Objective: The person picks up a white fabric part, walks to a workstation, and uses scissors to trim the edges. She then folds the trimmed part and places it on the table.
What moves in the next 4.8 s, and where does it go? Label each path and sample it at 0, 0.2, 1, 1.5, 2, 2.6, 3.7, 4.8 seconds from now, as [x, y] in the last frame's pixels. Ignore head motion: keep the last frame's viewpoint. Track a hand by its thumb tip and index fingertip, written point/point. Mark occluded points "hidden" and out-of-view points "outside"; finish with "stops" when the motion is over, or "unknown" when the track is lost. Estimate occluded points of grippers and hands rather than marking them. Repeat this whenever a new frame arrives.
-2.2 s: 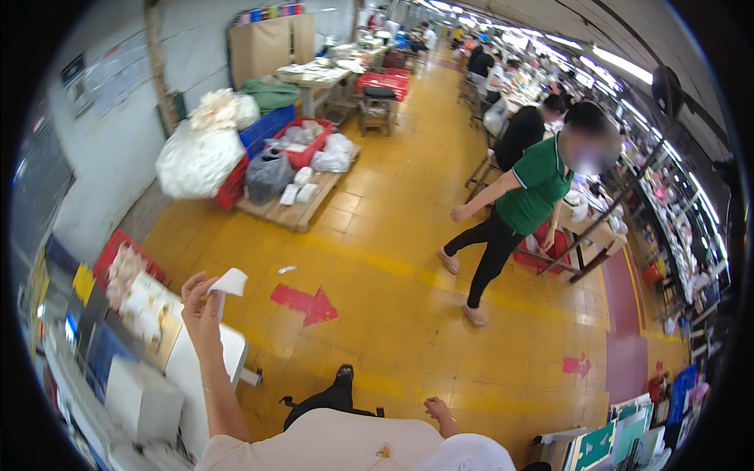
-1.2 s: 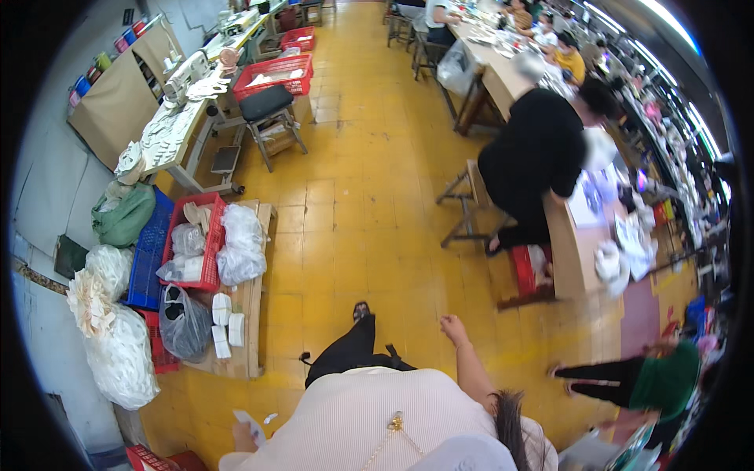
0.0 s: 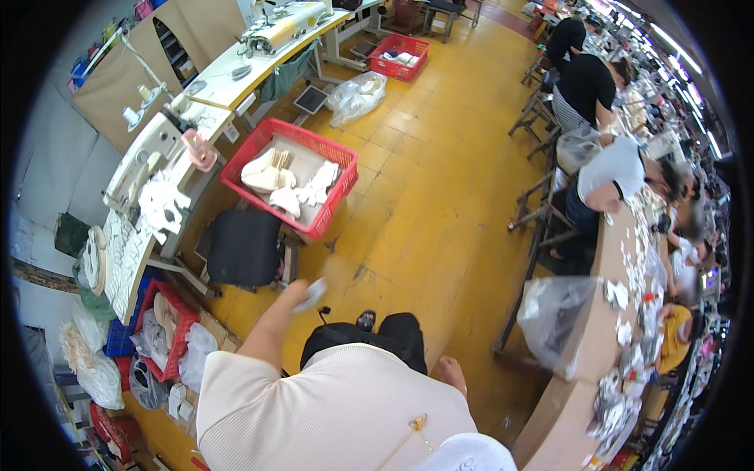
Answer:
white curved fabric part with dark logo: [311, 294] [440, 185] [434, 93] [460, 52] [469, 29] [515, 2] [548, 3] [559, 9]
left hand: [314, 294]/[310, 292] [432, 190]/[426, 190] [437, 90]/[432, 94] [464, 49]/[459, 51] [473, 27]/[468, 28] outside outside [560, 6]/[560, 6]
right hand: [446, 360]/[443, 361] [462, 323]/[459, 327] [522, 138]/[520, 142] [530, 101]/[530, 105] [528, 61]/[527, 62] [536, 44]/[537, 47] [556, 30]/[556, 32] [541, 24]/[540, 26]

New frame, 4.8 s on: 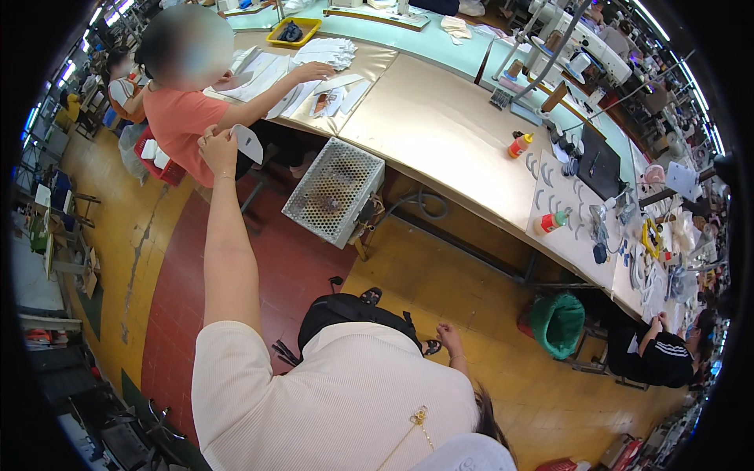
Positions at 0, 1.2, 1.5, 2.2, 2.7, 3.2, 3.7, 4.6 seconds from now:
white curved fabric part with dark logo: [247, 142] [267, 153] [242, 195] [389, 110] stops
white curved fabric part with grey logo patch: [338, 84] [338, 84] [338, 84] [338, 84] [286, 168] [294, 170] [349, 147] [367, 139]
left hand: [233, 132]/[230, 130] [250, 145]/[245, 139] [228, 190]/[225, 184] [299, 178]/[303, 182] [296, 173]/[297, 174] [301, 181]/[292, 174] [326, 139]/[330, 137] [344, 103]/[347, 115]
right hand: [437, 326]/[438, 325] [434, 291]/[433, 289] [373, 206]/[371, 202] [387, 105]/[381, 102] [371, 162]/[367, 157] [307, 147]/[308, 168] [331, 91]/[323, 95] [362, 78]/[348, 80]

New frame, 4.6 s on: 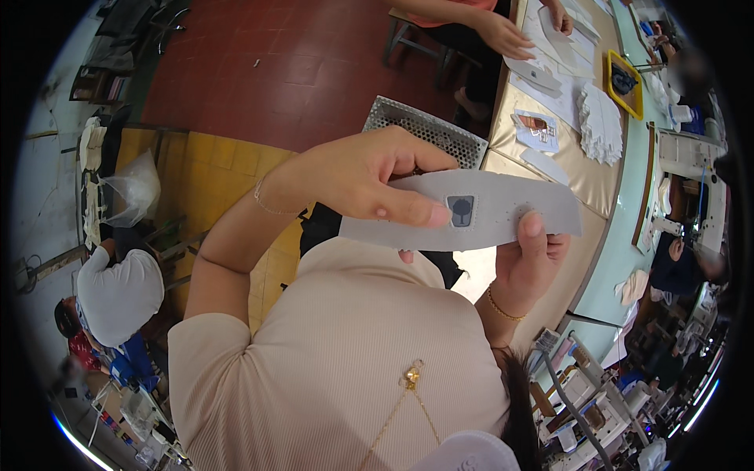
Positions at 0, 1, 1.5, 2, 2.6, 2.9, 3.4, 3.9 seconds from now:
white curved fabric part with grey logo patch: [462, 211] [728, 238] [613, 210] [503, 247] [465, 344] [415, 315] [480, 403] [506, 402]
left hand: [453, 225]/[447, 218] [423, 204]/[439, 133] [403, 145]/[410, 128] [419, 123]/[423, 119] [400, 206]/[395, 196] [384, 213]/[382, 198] [443, 324]/[458, 303] [479, 361]/[481, 341]
right hand: [535, 226]/[534, 198] [467, 192]/[466, 175] [444, 179]/[470, 148] [462, 220]/[463, 204] [436, 259]/[466, 249] [396, 331]/[416, 322] [480, 406]/[480, 402] [467, 418]/[462, 423]

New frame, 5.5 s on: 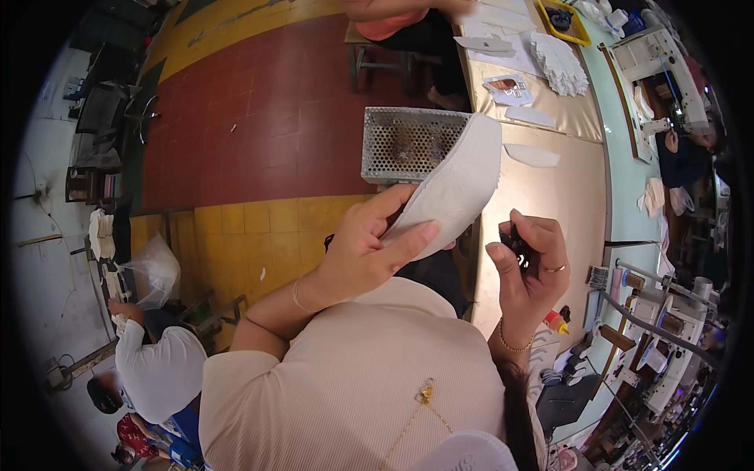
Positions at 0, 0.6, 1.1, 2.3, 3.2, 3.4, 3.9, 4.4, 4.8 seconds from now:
white curved fabric part with grey logo patch: [450, 192] [430, 237] [456, 251] [495, 248] [482, 217] [481, 206] [482, 196] [486, 181] [488, 177]
small black thread scissors: [516, 244] [515, 250] [538, 268] [568, 270] [559, 254] [542, 257] [504, 221] [506, 208] [510, 199]
left hand: [434, 232]/[442, 198] [403, 235]/[431, 227] [431, 251]/[449, 245] [471, 251]/[484, 259] [484, 248]/[478, 204] [477, 248]/[473, 209] [472, 256]/[475, 223] [475, 245]/[478, 218] [478, 239]/[481, 205]
right hand: [495, 238]/[518, 215] [479, 262]/[467, 221] [501, 280]/[490, 245] [534, 282]/[523, 246] [572, 245]/[557, 209] [511, 247]/[531, 218] [491, 230]/[506, 209] [495, 223]/[503, 196] [496, 219]/[512, 195]

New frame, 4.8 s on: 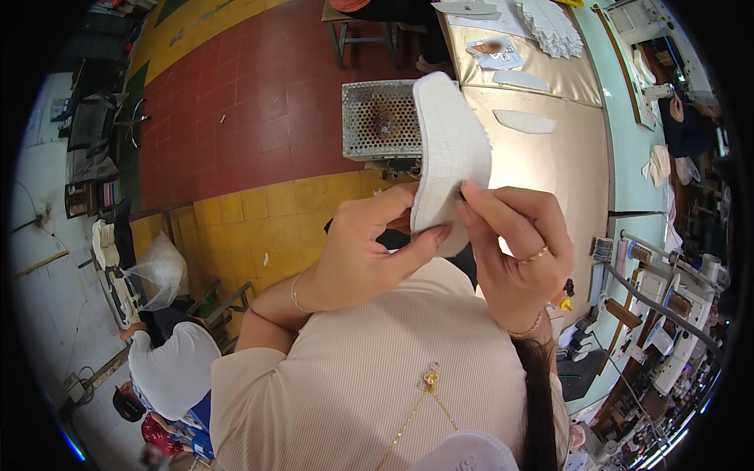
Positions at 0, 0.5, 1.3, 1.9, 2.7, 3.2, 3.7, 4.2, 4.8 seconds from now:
white curved fabric part with grey logo patch: [450, 162] [440, 157] [430, 141] [434, 127] [396, 119] [391, 117] [382, 113] [374, 120] [370, 103]
small black thread scissors: [464, 194] [458, 191] [463, 182] [458, 172] [451, 169] [449, 168] [459, 168] [453, 167] [453, 174]
left hand: [441, 234]/[444, 195] [435, 229]/[437, 185] [428, 205]/[429, 165] [428, 200]/[437, 167] [409, 178]/[407, 136] [411, 184]/[406, 137] [408, 176]/[394, 124] [395, 172]/[381, 125] [395, 167]/[380, 120]
right hand: [461, 211]/[474, 184] [459, 206]/[464, 173] [462, 197]/[469, 161] [455, 188]/[468, 156] [445, 183]/[456, 148] [444, 179]/[450, 144] [446, 173]/[459, 143] [436, 170]/[451, 140] [438, 173]/[451, 148]

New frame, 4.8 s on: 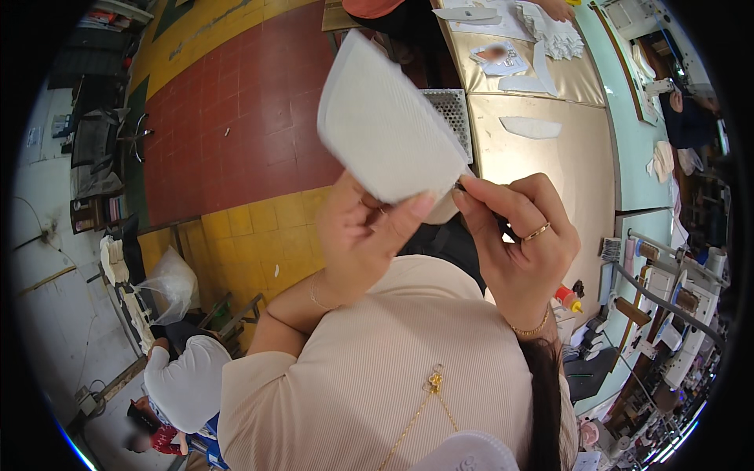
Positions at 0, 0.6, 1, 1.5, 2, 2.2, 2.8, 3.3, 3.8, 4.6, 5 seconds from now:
white curved fabric part with grey logo patch: [394, 132] [421, 165] [417, 148] [404, 157] [420, 162] [421, 168] [427, 156] [424, 168] [426, 160] [422, 157] [431, 191]
small black thread scissors: [477, 203] [450, 196] [444, 198] [419, 198] [457, 211] [436, 204] [431, 200] [444, 207] [431, 201] [426, 192] [438, 203]
left hand: [421, 197]/[404, 149] [419, 216]/[408, 148] [413, 215]/[409, 151] [399, 213]/[400, 168] [407, 207]/[401, 157] [406, 213]/[405, 163] [409, 215]/[418, 173] [408, 208]/[398, 154] [409, 214]/[408, 166] [406, 210]/[410, 165] [396, 223]/[406, 163]
right hand: [461, 200]/[475, 178] [448, 212]/[458, 178] [442, 212]/[450, 179] [429, 207]/[430, 190] [439, 211]/[447, 186] [437, 217]/[438, 187] [432, 215]/[440, 190] [436, 213]/[443, 185] [436, 215]/[434, 186] [433, 206]/[436, 182] [443, 216]/[445, 187]

